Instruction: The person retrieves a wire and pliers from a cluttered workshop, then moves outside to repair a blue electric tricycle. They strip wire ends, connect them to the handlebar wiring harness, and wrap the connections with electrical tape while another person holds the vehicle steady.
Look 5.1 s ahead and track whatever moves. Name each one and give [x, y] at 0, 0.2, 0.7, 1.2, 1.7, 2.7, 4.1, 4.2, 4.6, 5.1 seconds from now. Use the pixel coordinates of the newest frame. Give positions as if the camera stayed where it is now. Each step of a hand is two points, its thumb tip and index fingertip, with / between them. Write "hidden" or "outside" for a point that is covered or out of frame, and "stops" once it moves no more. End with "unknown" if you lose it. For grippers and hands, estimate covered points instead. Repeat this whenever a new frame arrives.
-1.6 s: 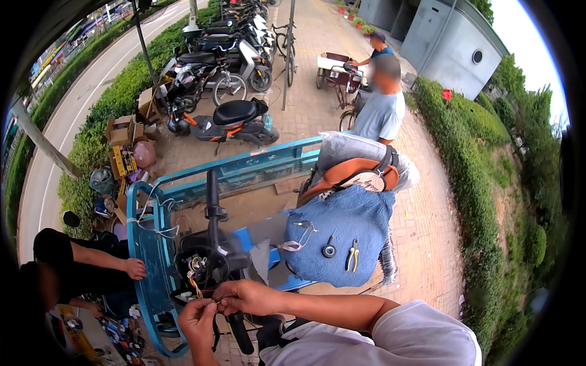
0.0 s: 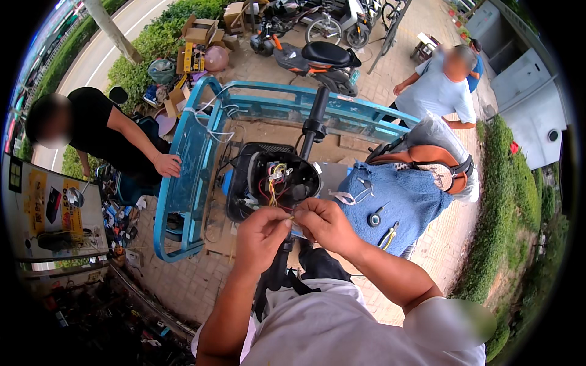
left hand: [288, 222]/[286, 218] [286, 225]/[285, 220] [285, 225]/[283, 222] [285, 229]/[284, 225] [287, 231]/[284, 226] [283, 228]/[280, 226] [282, 232]/[280, 228] [282, 232]/[279, 228] [280, 228]/[280, 226] [224, 241]/[220, 228]
right hand: [298, 217]/[300, 221] [303, 215]/[303, 222] [296, 221]/[298, 223] [305, 230]/[295, 217] [294, 216]/[295, 234] [293, 226]/[293, 226] [291, 232]/[292, 225] [292, 225]/[291, 230] [295, 231]/[293, 220] [311, 206]/[303, 212]

